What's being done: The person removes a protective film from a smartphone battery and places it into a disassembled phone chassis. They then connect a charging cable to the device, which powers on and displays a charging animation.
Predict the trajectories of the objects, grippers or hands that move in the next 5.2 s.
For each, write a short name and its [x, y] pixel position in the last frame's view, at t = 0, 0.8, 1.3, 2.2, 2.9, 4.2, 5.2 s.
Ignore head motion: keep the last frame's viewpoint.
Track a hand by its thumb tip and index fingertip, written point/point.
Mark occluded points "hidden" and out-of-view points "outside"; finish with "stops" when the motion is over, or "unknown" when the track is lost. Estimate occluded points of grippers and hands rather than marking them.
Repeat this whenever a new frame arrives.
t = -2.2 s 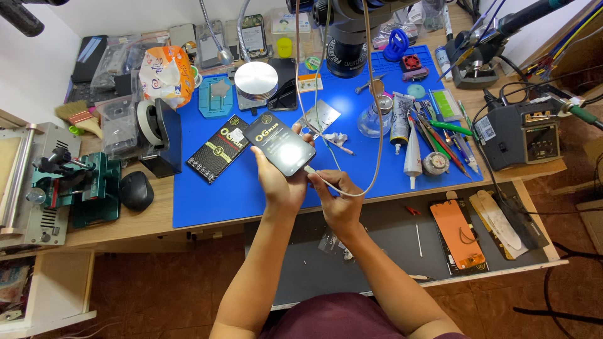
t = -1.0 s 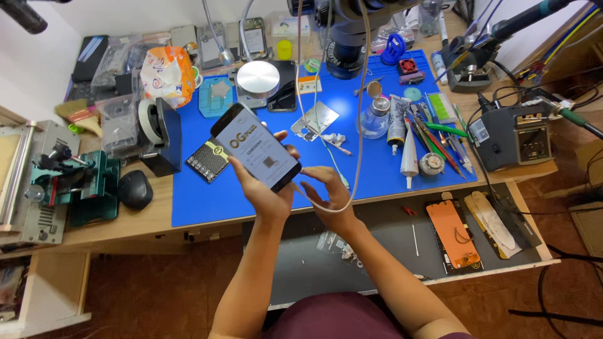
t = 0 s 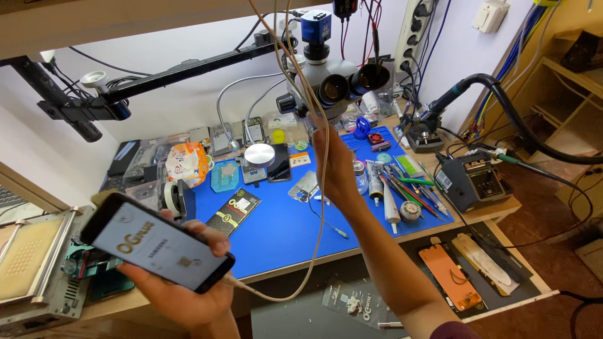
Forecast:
black smartphone: [156, 243] [244, 227] [254, 214] [252, 210] [278, 175] [258, 176] [253, 176]
beige charging cable: [325, 160] [341, 176] [359, 176] [380, 174] [306, 122] [274, 115] [269, 116]
pair of pink and gray cables: [311, 108] [334, 115] [356, 102] [356, 127] [347, 110] [327, 126] [321, 140]
left hand: [125, 272]/[153, 219] [214, 244]/[258, 206] [225, 229]/[273, 198] [222, 226]/[261, 188] [248, 182]/[291, 159] [231, 181]/[274, 161] [227, 181]/[263, 157]
right hand: [317, 138]/[308, 136] [332, 133]/[339, 116] [362, 117]/[354, 94] [390, 123]/[374, 111] [308, 127]/[305, 128] [326, 147]/[325, 135] [296, 171]/[303, 152]

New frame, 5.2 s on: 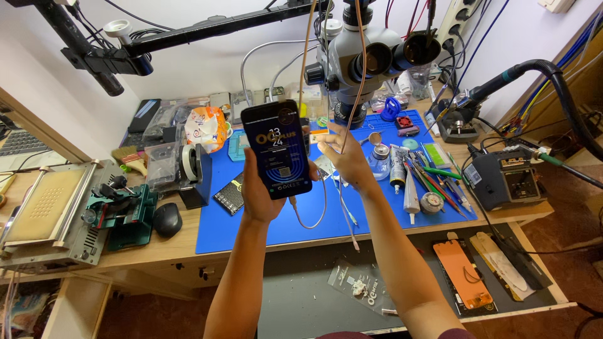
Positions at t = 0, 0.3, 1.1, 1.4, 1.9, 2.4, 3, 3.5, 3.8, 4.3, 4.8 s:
black smartphone: [277, 149] [262, 145] [242, 147] [251, 154] [299, 167] [328, 177] [320, 162] [320, 159] [298, 154] [294, 152] [287, 145]
beige charging cable: [301, 85] [288, 78] [270, 75] [281, 78] [320, 71] [355, 90] [340, 61] [345, 65] [310, 77] [305, 52] [308, 56]
pair of pink and gray cables: [351, 118] [346, 117] [346, 109] [405, 96] [364, 100] [314, 109] [333, 91] [355, 70] [407, 75] [419, 96] outside
left hand: [250, 151]/[290, 129] [232, 146]/[271, 120] [211, 156]/[252, 124] [214, 157]/[274, 130] [266, 166]/[316, 144] [292, 176]/[354, 177] [294, 163]/[337, 162] [298, 161]/[332, 164] [274, 158]/[314, 148] [271, 157]/[305, 138] [262, 150]/[302, 135]
right hand: [320, 148]/[329, 129] [320, 140]/[336, 120] [349, 128]/[331, 117] [402, 112]/[410, 79] [368, 123]/[369, 107] [374, 113]/[320, 119] [335, 105]/[332, 74] [378, 33]/[363, 47] [401, 80]/[373, 81] [392, 113]/[373, 109] outside

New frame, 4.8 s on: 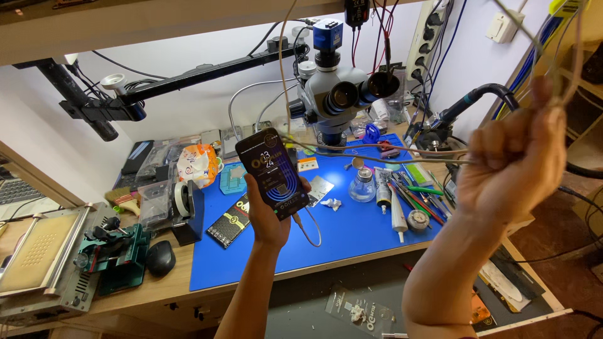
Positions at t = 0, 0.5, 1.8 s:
black smartphone: [272, 173] [280, 177] [274, 201]
beige charging cable: [285, 94] [292, 110] [338, 146]
pair of pink and gray cables: [556, 99] [522, 102] hidden
left hand: [248, 180]/[286, 163] [254, 184]/[295, 168] [248, 210]/[283, 181]
right hand: [553, 118]/[533, 84] [534, 109]/[497, 81] [480, 26]/[461, 54]

